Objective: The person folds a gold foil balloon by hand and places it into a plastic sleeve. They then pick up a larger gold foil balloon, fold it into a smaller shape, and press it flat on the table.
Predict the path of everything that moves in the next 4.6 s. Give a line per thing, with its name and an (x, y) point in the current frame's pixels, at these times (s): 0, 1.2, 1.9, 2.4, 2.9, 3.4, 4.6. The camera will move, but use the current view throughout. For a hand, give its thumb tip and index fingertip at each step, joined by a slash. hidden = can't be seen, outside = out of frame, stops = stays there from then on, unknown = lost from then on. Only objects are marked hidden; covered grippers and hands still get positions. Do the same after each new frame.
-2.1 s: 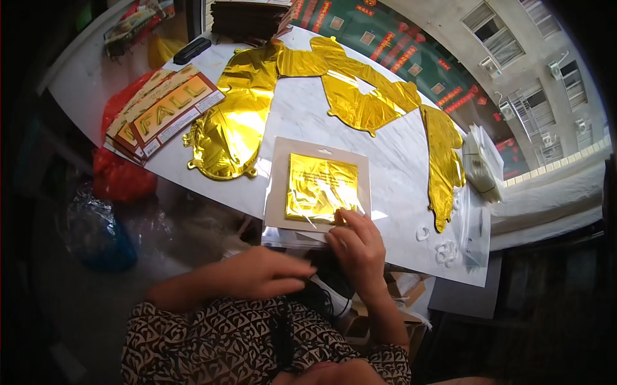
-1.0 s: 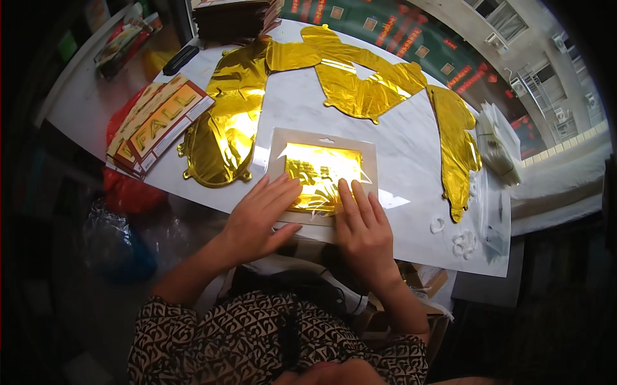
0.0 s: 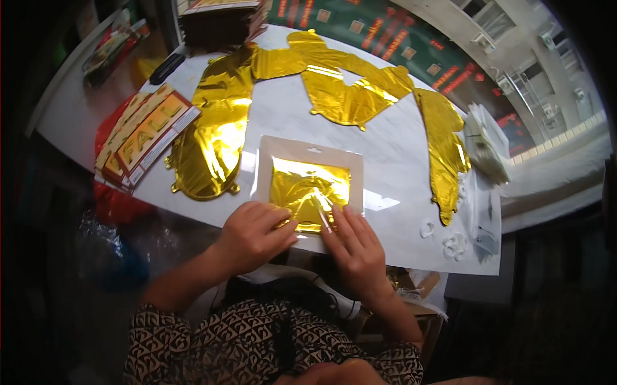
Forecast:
left hand: (292, 239)/(292, 224) (288, 224)/(290, 218) (286, 226)/(286, 220) (284, 232)/(288, 218) (324, 210)/(341, 184) (327, 210)/(343, 186) (330, 204)/(346, 177)
right hand: (335, 239)/(331, 224) (423, 227)/(428, 221) (359, 248)/(364, 247) (353, 232)/(358, 229) (349, 246)/(354, 239) (348, 250)/(350, 245) (314, 244)/(317, 232)

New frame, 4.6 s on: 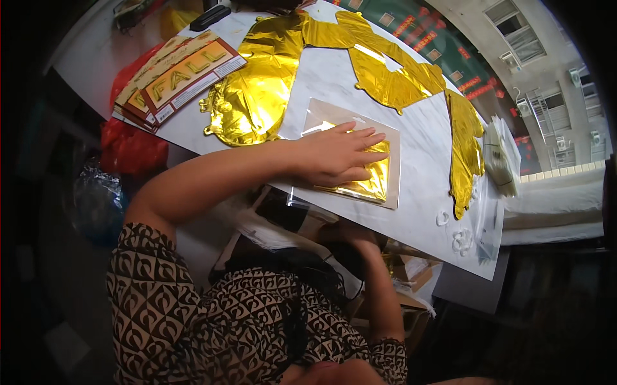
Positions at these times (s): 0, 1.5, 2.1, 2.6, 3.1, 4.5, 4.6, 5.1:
plastic sleeve with card and folded gold balloon: (353, 166) (344, 174) (339, 178) (341, 207) (355, 261) hidden hidden hidden
left hand: (364, 176)/(382, 155) (289, 191)/(291, 183) (297, 211)/(314, 200) (275, 231)/(268, 208) (325, 227)/(328, 226) (313, 117)/(316, 107) (324, 103)/(333, 89) (359, 94)/(357, 84)
right hand: (332, 216)/(336, 206) (378, 219)/(385, 218) (382, 233)/(397, 232) (352, 251)/(342, 243) (408, 281)/(406, 259) (442, 284)/(449, 274) (435, 229)/(443, 215) (380, 96)/(381, 94)

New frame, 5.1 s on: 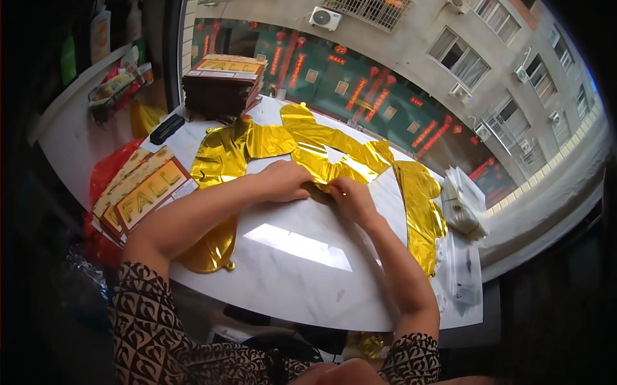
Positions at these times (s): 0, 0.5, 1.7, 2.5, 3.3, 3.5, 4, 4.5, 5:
gold foil letter A balloon: (326, 167) (334, 160) (383, 103) (341, 215) (315, 246) (310, 248) (302, 205) stops
gold foil letter F balloon: (422, 207) (422, 207) (422, 207) (422, 207) (422, 207) (418, 216) (427, 228) (421, 226) (448, 182)
left hand: (308, 196)/(306, 185) (318, 180)/(330, 166) (355, 189)/(355, 173) (368, 159)/(372, 147) (282, 239)/(300, 213) (288, 232)/(302, 213) (433, 224)/(420, 227) (418, 222)/(415, 223) (413, 217)/(408, 206)
right hand: (329, 192)/(330, 189) (335, 167)/(331, 171) (407, 145)/(408, 139) (325, 313)/(320, 303) (402, 244)/(410, 233) (418, 242)/(418, 239) (434, 230)/(426, 232) (433, 240)/(436, 243) (491, 161)/(494, 163)

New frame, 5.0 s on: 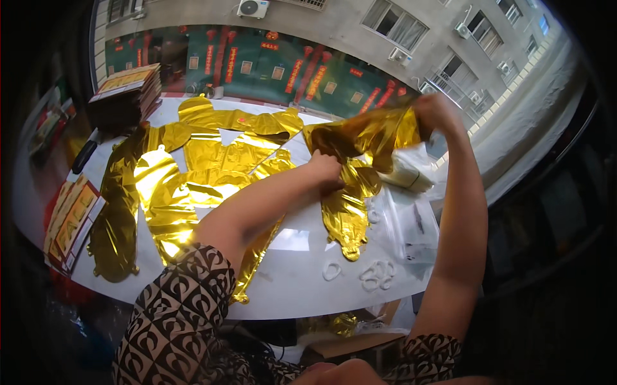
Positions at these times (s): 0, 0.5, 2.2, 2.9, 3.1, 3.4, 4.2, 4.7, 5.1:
gold foil letter F balloon: (371, 135) (391, 124) (152, 207) stops
gold foil letter L balloon: (118, 202) (118, 202) (118, 202) (117, 204) (114, 208) (110, 198) (115, 206) (139, 135) (189, 26)
left hand: (341, 182)/(335, 171) (359, 136)/(364, 153) (117, 276)/(112, 256) (113, 248)/(112, 238) (108, 252)/(101, 242) (122, 270)/(117, 262) (116, 247)/(99, 226) (132, 241)/(132, 236) (144, 205)/(141, 195)
right hand: (416, 100)/(422, 102) (435, 110)/(449, 115) (164, 271)/(150, 251) (133, 217)/(138, 219) (130, 207)/(129, 193) (121, 197)/(114, 194) (128, 234)/(135, 235) (132, 94)/(143, 72) outside

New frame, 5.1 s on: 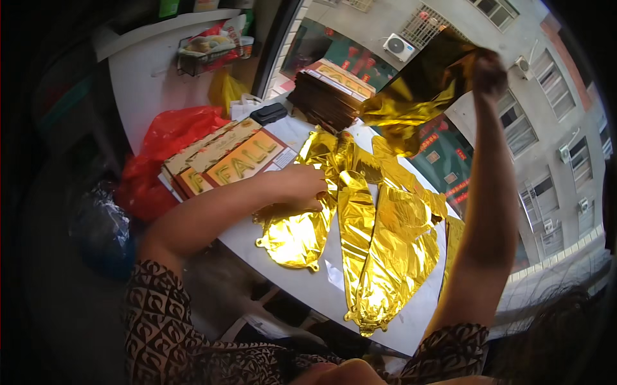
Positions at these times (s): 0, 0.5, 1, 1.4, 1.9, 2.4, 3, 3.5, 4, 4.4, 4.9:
gold foil letter L balloon: (424, 87) (462, 158) (393, 264) (427, 266) (442, 240) (453, 257) (413, 262) (413, 264) (383, 256) (397, 264) (399, 259)
left hand: (318, 208)/(316, 196) (402, 145)/(398, 181) (383, 205)/(375, 202) (438, 185)/(439, 185) (436, 169)/(438, 170) (441, 170)/(445, 172) (386, 198)/(375, 183) (389, 201)/(376, 199) (386, 194)/(379, 189) (387, 198)/(381, 190) (387, 200)/(382, 191)
right hand: (478, 49)/(479, 50) (516, 143)/(518, 131) (382, 338)/(381, 332) (384, 334)/(383, 328) (482, 300)/(485, 297) (430, 332)/(431, 330) (407, 329)/(410, 323) (406, 330)/(410, 323) (391, 338)/(400, 324) (378, 327)/(382, 319) (379, 322)/(382, 313)

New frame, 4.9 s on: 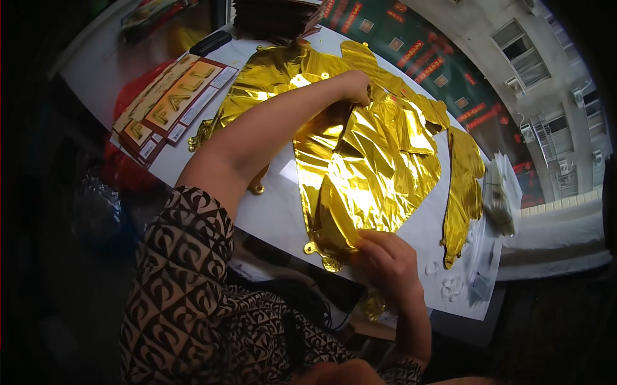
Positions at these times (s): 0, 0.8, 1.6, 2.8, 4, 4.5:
gold foil letter A balloon: (313, 173) (314, 159) (313, 162) (313, 173) (309, 167) (312, 171)
gold foil letter L balloon: (371, 168) (369, 160) (369, 160) (369, 160) (356, 175) (363, 172)
left hand: (367, 105)/(361, 96) (318, 122)/(312, 111) (304, 116)/(298, 108) (315, 129)/(314, 95) (293, 248)/(303, 231) (299, 143)/(291, 114)
right hand: (360, 254)/(360, 243) (338, 249)/(339, 213) (332, 235)/(330, 207) (330, 217)/(323, 195) (337, 259)/(336, 234) (337, 208)/(328, 178)

